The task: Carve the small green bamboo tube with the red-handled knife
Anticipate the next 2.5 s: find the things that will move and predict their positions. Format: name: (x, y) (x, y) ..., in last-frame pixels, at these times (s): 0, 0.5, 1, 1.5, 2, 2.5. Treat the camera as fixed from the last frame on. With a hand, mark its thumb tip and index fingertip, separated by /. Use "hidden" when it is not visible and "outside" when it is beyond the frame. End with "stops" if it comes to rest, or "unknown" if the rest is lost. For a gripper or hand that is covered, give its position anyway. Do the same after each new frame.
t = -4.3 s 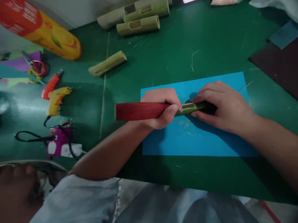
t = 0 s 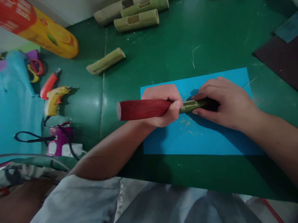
red-handled knife: (146, 109) (149, 109) (145, 110) (148, 91) (149, 86) (148, 91)
left hand: (184, 101)/(179, 110) (188, 102)/(181, 112) (182, 101)/(180, 109) (185, 94)/(181, 104) (190, 86)/(179, 102) (187, 87)/(179, 101)

